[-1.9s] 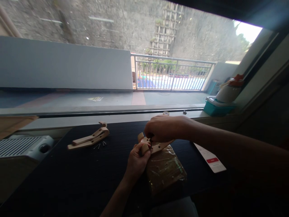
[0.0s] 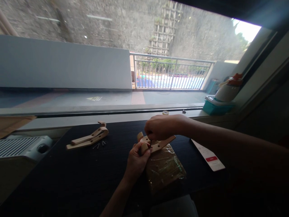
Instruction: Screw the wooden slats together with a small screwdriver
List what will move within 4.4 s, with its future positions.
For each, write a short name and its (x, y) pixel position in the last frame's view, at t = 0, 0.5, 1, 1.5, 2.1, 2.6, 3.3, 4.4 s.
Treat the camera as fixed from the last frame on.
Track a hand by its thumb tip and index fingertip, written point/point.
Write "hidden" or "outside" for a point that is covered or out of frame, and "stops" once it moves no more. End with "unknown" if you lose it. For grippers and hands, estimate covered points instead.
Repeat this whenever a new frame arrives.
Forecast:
right hand: (152, 138)/(154, 138) (154, 136)/(149, 138) (155, 139)/(151, 139) (150, 140)/(151, 137) (147, 137)/(151, 135) (149, 135)/(152, 135) (146, 137)/(151, 136) (152, 141)/(153, 140)

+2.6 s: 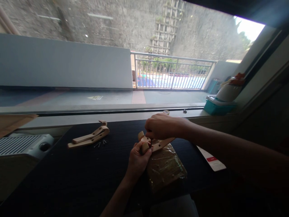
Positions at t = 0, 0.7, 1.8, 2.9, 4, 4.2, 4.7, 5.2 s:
small black screwdriver: (150, 135) (149, 135) (149, 136) (150, 137) (153, 132) (159, 128) (158, 121) (154, 124)
wooden slat assembly: (155, 143) (155, 144) (155, 144) (155, 144) (155, 143) (155, 143) (158, 137) (156, 137)
left hand: (152, 149)/(150, 146) (152, 148)/(151, 146) (152, 149)/(150, 146) (152, 148)/(150, 146) (152, 151)/(150, 145) (150, 151)/(148, 141) (152, 139)/(151, 131) (151, 139)/(149, 133)
right hand: (150, 134)/(153, 135) (147, 136)/(152, 135) (153, 140)/(154, 140) (154, 136)/(152, 137) (148, 128)/(153, 130) (158, 123)/(161, 126) (156, 116)/(156, 118) (151, 120)/(150, 118)

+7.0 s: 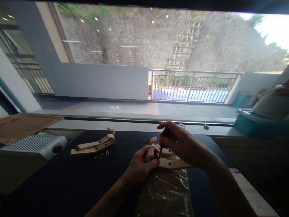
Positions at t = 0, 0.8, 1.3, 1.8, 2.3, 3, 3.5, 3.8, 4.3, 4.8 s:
right hand: (161, 140)/(157, 132) (161, 140)/(159, 134) (161, 141)/(164, 139) (160, 141)/(163, 140) (161, 139)/(161, 135) (159, 142)/(157, 133) (160, 140)/(159, 131) (162, 140)/(161, 132) (160, 141)/(159, 133) (161, 140)/(161, 136)

